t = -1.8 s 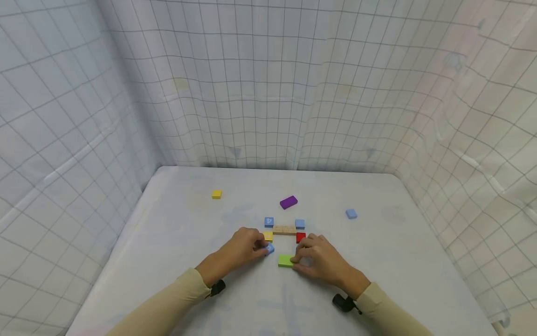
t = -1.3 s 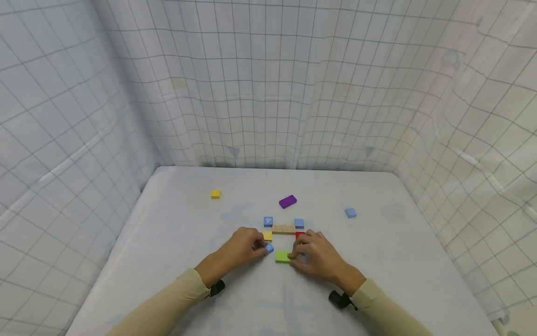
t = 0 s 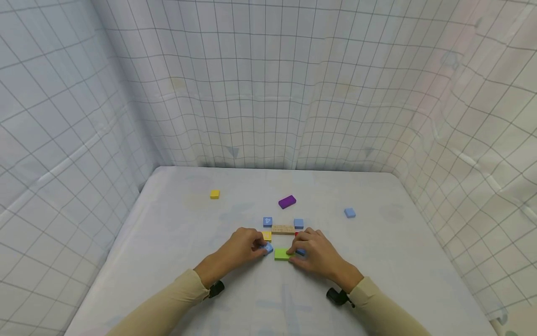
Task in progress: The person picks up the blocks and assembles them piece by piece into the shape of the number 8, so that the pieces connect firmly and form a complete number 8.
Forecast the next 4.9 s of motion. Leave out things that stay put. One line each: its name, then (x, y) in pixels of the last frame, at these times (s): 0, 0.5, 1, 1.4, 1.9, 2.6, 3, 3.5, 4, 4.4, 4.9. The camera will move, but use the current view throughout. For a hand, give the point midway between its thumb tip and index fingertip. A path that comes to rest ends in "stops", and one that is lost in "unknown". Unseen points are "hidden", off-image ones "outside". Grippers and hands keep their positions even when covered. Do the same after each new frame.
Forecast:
right hand: (280, 258) (281, 258) (285, 254) (296, 250) (294, 251) (288, 254) (285, 254) (284, 254) (293, 251) stops

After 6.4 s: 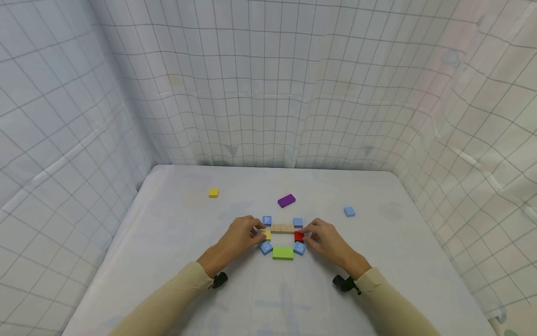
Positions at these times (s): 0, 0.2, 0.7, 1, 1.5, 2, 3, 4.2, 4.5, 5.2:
light blue square block: (349, 212) (349, 212) (349, 212) (349, 212) (349, 212) (349, 212) hidden (348, 211) (349, 211) (334, 212)
left hand: (257, 234) (257, 234) (257, 234) (257, 235) (257, 235) (257, 234) (257, 220) stops
right hand: (293, 237) (294, 237) (294, 238) (293, 238) (293, 238) (295, 237) (319, 218) (341, 211) (339, 212) (326, 211)

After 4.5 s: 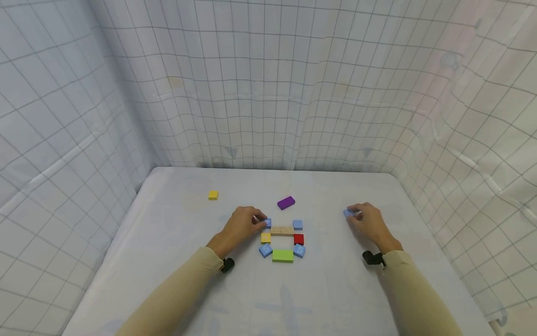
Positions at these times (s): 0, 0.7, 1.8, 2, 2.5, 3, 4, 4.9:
light blue square block: (348, 213) (334, 213) (313, 213) (309, 215) (302, 213) (298, 214) stops
right hand: (339, 213) (326, 213) (305, 215) (301, 214) (294, 213) (290, 213) stops

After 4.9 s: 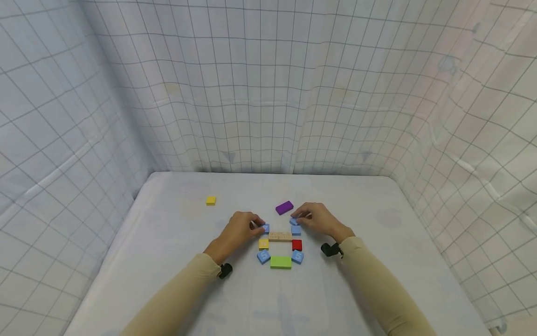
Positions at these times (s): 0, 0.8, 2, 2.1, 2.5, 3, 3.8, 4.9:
yellow square block: (211, 201) (211, 201) (211, 201) (211, 201) (212, 200) (213, 200) (230, 205) (255, 213)
left hand: (256, 228) (256, 229) (207, 195) (203, 195) (201, 197) (204, 199) (221, 204) (245, 213)

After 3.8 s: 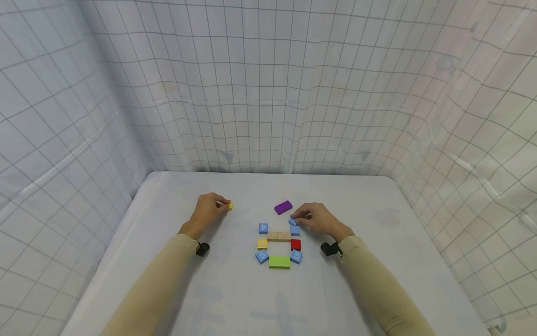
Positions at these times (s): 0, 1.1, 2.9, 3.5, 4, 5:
yellow square block: (229, 205) (254, 213) (265, 219) stops
left hand: (220, 204) (244, 213) (256, 217) stops

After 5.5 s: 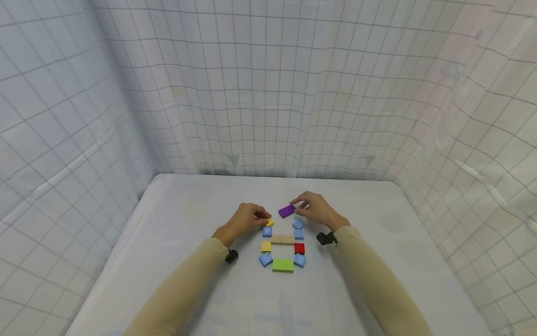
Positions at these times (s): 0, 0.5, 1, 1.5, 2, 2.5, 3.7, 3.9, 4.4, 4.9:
right hand: (284, 209) (282, 209) (283, 212) (283, 216) (281, 219) (280, 220) (285, 216) (288, 218) stops

